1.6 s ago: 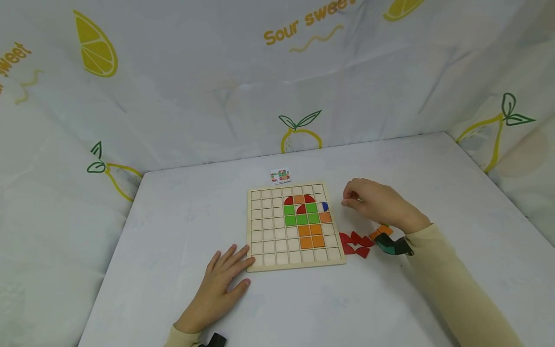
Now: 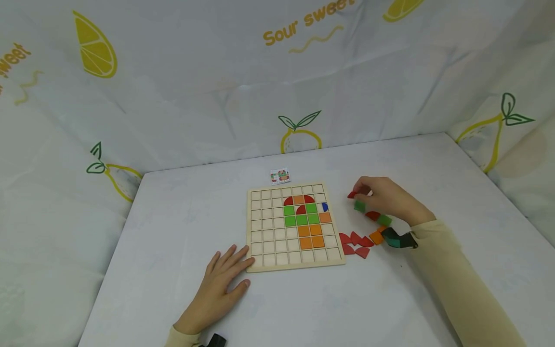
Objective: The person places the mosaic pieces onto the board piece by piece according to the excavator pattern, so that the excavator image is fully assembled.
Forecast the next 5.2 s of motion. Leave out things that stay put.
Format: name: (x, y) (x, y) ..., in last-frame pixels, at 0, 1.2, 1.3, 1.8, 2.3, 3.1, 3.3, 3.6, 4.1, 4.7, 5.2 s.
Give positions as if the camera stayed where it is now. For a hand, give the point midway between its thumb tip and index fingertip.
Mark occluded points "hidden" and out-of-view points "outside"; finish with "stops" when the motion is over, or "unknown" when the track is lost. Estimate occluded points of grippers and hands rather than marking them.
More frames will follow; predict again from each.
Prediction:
red quarter-circle tile: (352, 195) (326, 229) stops
red quarter-circle tile: (344, 238) (344, 238) (344, 238) (344, 228) (344, 222) (340, 222) (342, 225) (342, 223) (333, 236) (330, 241) (329, 241)
right hand: (362, 199) (337, 230) (339, 230) (349, 227) (351, 222) (351, 223) (348, 225) (347, 227) (339, 238) stops

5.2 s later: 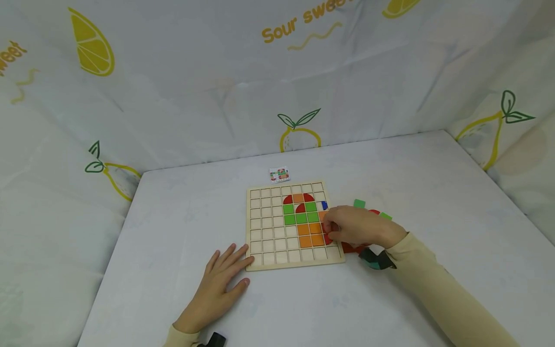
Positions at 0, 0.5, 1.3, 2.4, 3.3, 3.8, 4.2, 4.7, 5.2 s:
red quarter-circle tile: (355, 237) (355, 237) (355, 237) (346, 222) (344, 210) (313, 212) (289, 225) (291, 231) (291, 231)
right hand: (337, 238) (353, 222) (370, 202) (358, 210) (348, 214) (318, 219) (295, 231) (295, 237) (298, 233)

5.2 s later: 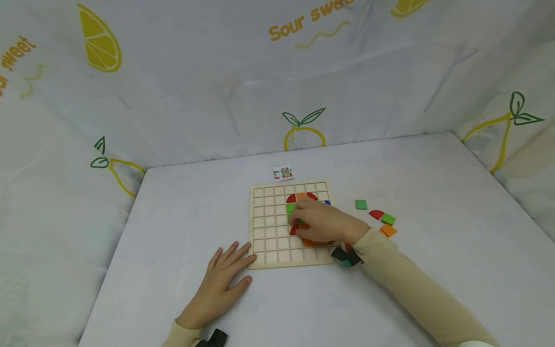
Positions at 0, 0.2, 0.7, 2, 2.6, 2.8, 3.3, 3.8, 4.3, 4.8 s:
red quarter-circle tile: (351, 248) (351, 248) (351, 248) (349, 245) (312, 237) (300, 236) (296, 241) stops
right hand: (301, 232) (310, 224) (341, 223) (352, 249) (313, 241) (301, 241) (296, 249) (296, 247) (296, 247) (299, 236)

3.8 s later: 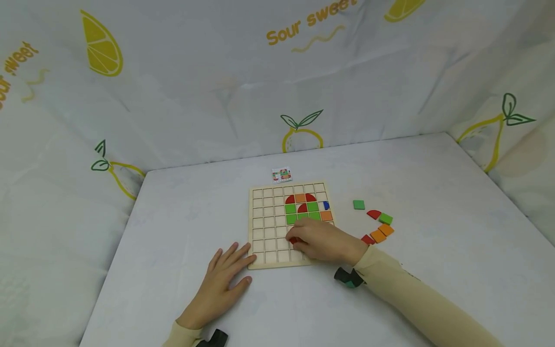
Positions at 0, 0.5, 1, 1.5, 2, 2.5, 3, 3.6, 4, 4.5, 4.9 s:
red quarter-circle tile: (374, 214) (374, 214) (374, 214) (374, 214) (374, 214) (374, 214) (374, 214) (374, 214) (367, 210) (365, 209) (363, 208)
lime-green square tile: (386, 219) (386, 219) (386, 219) (386, 219) (386, 219) (386, 219) (386, 219) (385, 219) (377, 207) (379, 210) (374, 206)
right hand: (295, 247) (295, 247) (298, 236) (302, 230) (325, 208) (357, 196) (388, 210) (388, 218) (382, 212) (388, 215) (382, 211)

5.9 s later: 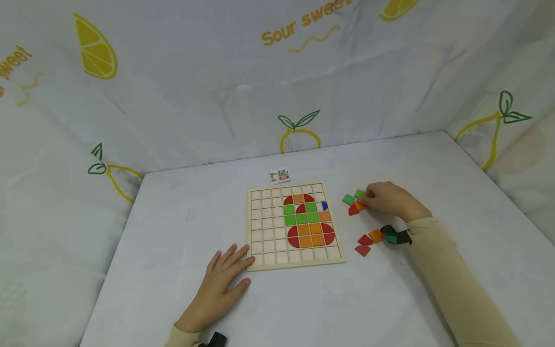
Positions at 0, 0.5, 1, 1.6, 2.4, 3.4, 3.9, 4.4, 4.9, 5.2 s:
red quarter-circle tile: (365, 240) (365, 240) (348, 236) (342, 231) stops
orange square tile: (376, 236) (375, 233) (359, 232) (351, 220) (286, 198) (278, 210) stops
right hand: (372, 206) (371, 229) (359, 240) (353, 224) (288, 201) (282, 213) (280, 215) (288, 205) (331, 187) (348, 188)

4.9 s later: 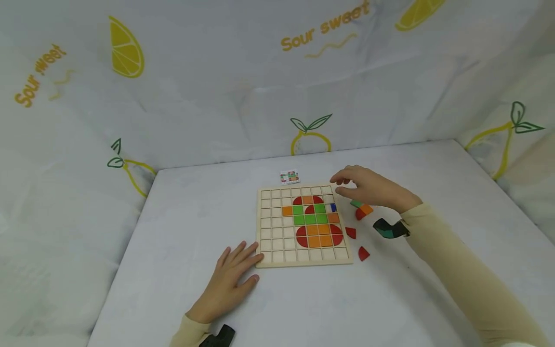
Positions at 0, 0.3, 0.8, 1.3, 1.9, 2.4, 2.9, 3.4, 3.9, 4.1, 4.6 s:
lime-green square tile: (368, 197) (368, 197) (368, 197) (367, 197) (331, 181) (292, 186) (276, 204) (276, 210) stops
right hand: (341, 190) (358, 191) (370, 196) (372, 200) (337, 184) (296, 189) (278, 204) (277, 213) (279, 215) (279, 216) (283, 210)

